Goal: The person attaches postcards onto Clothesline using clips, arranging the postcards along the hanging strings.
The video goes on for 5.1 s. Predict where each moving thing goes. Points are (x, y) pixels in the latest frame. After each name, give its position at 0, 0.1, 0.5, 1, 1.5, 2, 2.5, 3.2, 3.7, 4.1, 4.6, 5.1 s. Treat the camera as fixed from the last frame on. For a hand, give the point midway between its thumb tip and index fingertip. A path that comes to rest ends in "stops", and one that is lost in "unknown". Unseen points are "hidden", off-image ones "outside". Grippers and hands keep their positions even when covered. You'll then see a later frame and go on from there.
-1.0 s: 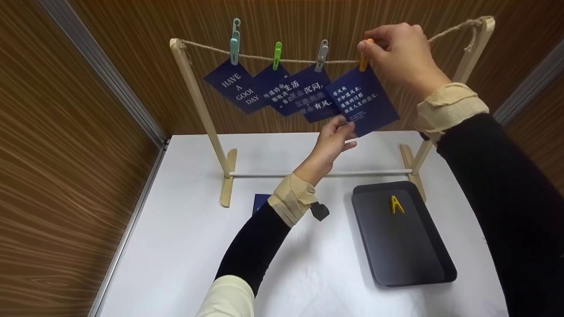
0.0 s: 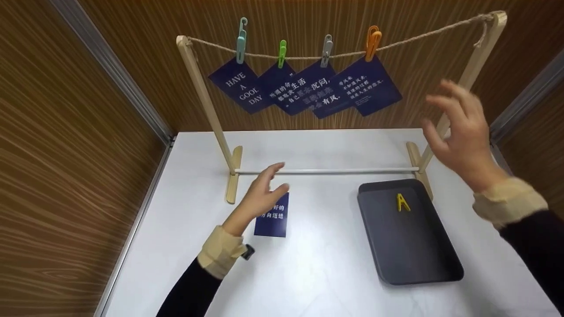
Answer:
navy postcard with two lines of large Chinese text: (272, 214) (272, 214) (272, 219) (274, 224) (272, 226) (272, 229) (272, 227) (276, 227) (308, 197) (346, 158) (380, 107) (393, 88)
yellow clip: (403, 202) (403, 202) (403, 202) (403, 203) (387, 225) (390, 241) (387, 243) (386, 236) (394, 227) (420, 175) (455, 64) (445, 13)
left hand: (291, 172) (283, 181) (287, 217) (287, 233) (280, 238) (280, 233) (282, 225) (278, 218) (302, 199) (340, 160) (370, 114) (384, 97)
right hand: (431, 108) (428, 130) (401, 204) (391, 225) (389, 239) (388, 242) (389, 247) (392, 239) (395, 224) (421, 174) (454, 66) (446, 2)

